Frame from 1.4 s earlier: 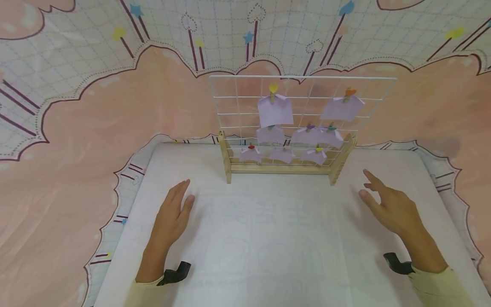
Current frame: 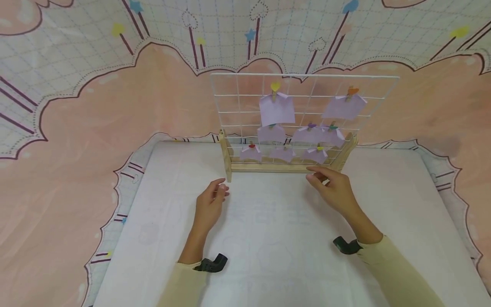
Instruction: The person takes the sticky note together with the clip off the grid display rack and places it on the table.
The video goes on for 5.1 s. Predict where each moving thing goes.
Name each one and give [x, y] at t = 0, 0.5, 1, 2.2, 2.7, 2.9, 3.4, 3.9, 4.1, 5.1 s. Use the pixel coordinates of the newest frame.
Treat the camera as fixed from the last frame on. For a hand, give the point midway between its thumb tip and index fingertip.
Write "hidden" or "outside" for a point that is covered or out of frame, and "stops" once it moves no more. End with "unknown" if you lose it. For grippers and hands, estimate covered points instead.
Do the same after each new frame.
left hand: [220, 182] [225, 176] [228, 168] [238, 155] [240, 154] [240, 154] [238, 153] [237, 154] [237, 155] [236, 159]
right hand: [302, 173] [290, 167] [275, 161] [245, 148] [244, 144] [245, 143] [245, 144] [245, 144] [245, 144] [249, 148]

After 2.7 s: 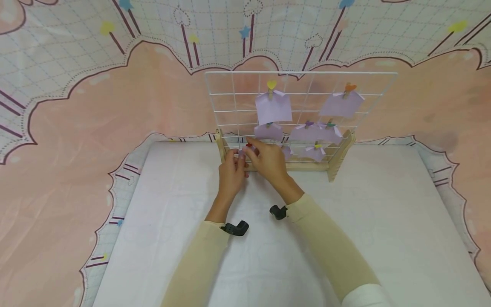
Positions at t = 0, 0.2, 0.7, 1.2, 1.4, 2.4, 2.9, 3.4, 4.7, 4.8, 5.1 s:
purple sticky note: [243, 153] [243, 153] [246, 154] [246, 155] [246, 155] [246, 159] [247, 163] [246, 169] [224, 190] [223, 192] [217, 196]
wooden clip with red heart: [249, 146] [249, 146] [249, 147] [249, 146] [249, 146] [253, 149] [259, 154] [268, 161] [302, 184] [307, 185] [315, 187]
left hand: [237, 153] [237, 153] [235, 153] [234, 154] [234, 154] [233, 158] [230, 162] [228, 167] [206, 189] [205, 190] [200, 194]
right hand: [241, 143] [241, 142] [242, 143] [242, 143] [242, 143] [246, 147] [254, 154] [264, 160] [300, 186] [305, 187] [313, 191]

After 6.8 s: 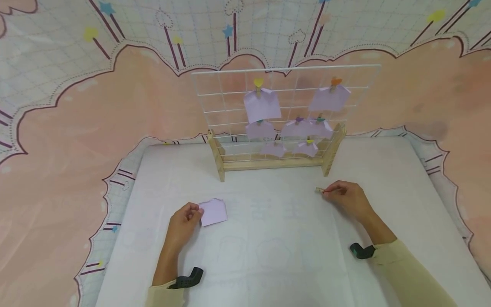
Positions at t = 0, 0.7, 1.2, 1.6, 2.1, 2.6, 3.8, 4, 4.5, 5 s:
left hand: [196, 211] [200, 208] [200, 208] [199, 207] [198, 207] [198, 208] [193, 205] [194, 201] [205, 183] [218, 151]
right hand: [319, 194] [318, 195] [318, 195] [318, 195] [318, 194] [319, 193] [325, 184] [324, 182] [318, 170] [305, 147]

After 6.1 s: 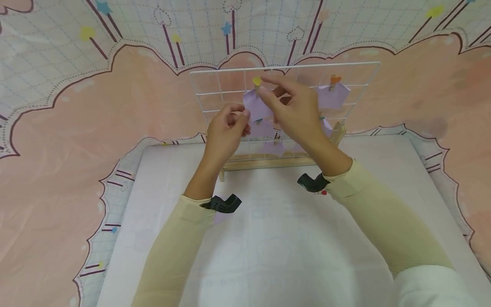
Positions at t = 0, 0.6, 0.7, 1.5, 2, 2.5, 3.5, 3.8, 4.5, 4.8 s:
purple sticky note: [259, 105] [256, 106] [256, 106] [256, 105] [256, 105] [247, 122] [228, 154] [225, 162] [218, 175] [215, 184]
wooden clip with yellow heart: [258, 83] [256, 78] [256, 78] [258, 84] [265, 79] [279, 93] [323, 151] [329, 163] [330, 177] [327, 187]
left hand: [243, 111] [243, 111] [243, 111] [243, 108] [239, 111] [227, 127] [211, 160] [209, 167] [202, 181] [199, 190]
right hand: [254, 84] [250, 75] [250, 76] [252, 82] [258, 75] [275, 89] [319, 148] [326, 159] [328, 177] [327, 187]

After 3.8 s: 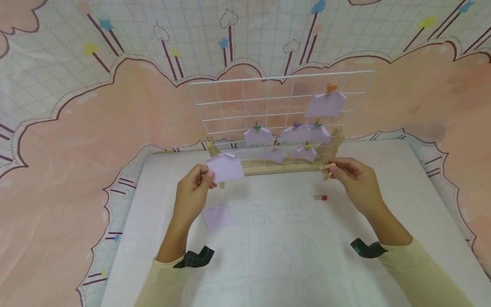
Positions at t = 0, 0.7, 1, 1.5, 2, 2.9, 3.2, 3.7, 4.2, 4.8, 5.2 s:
purple sticky note: [225, 168] [218, 182] [216, 190] [212, 201] [216, 215] stops
wooden clip with yellow heart: [328, 167] [329, 182] [327, 191] [324, 203] [324, 207] [322, 208] [321, 205] stops
left hand: [209, 174] [203, 187] [200, 196] [199, 208] [202, 222] [200, 226] [200, 227] [199, 226] [198, 226] stops
right hand: [324, 165] [327, 182] [326, 192] [323, 205] [323, 210] [322, 210] [321, 207] [321, 205] stops

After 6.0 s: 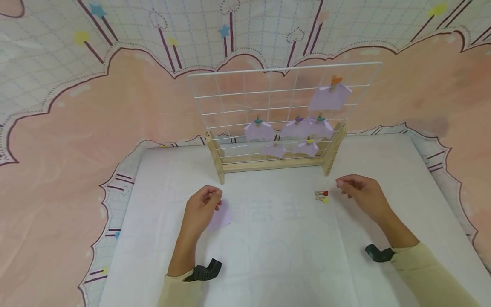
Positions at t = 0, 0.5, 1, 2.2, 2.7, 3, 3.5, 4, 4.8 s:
purple sticky note: [330, 98] [330, 98] [330, 98] [330, 98] [330, 98] [330, 98] [327, 99] [326, 100] [322, 105]
left hand: [216, 193] [238, 169] [251, 148] [295, 118] [302, 112] [307, 107] [308, 109] [307, 109] [301, 117]
right hand: [331, 183] [335, 163] [328, 151] [331, 95] [331, 74] [329, 73] [328, 75] [330, 80] [339, 80]

